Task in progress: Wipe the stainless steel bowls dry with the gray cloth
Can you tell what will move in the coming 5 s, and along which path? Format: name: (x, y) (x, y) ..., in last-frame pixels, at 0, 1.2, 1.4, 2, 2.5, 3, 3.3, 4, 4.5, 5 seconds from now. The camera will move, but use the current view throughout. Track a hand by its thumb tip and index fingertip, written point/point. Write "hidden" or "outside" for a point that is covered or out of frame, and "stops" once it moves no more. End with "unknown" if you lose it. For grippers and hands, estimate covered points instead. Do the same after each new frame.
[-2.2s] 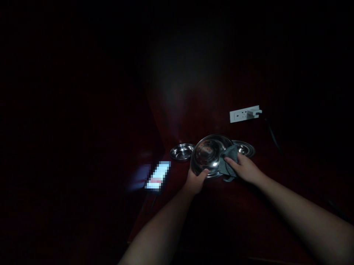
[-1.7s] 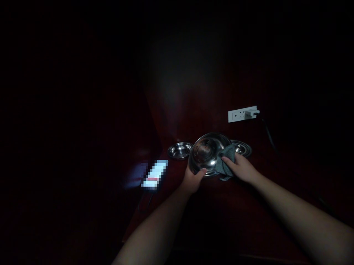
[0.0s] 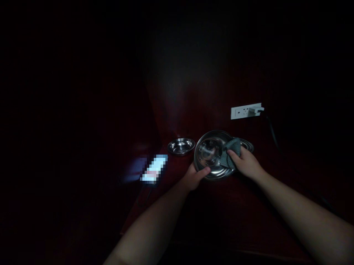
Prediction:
left hand: (212, 170)/(213, 154) (211, 168)/(213, 155) (212, 169)/(213, 153) (211, 167)/(211, 152) (208, 168)/(211, 152) (208, 166)/(211, 151) (209, 167)/(211, 151) (208, 164)/(210, 152) stops

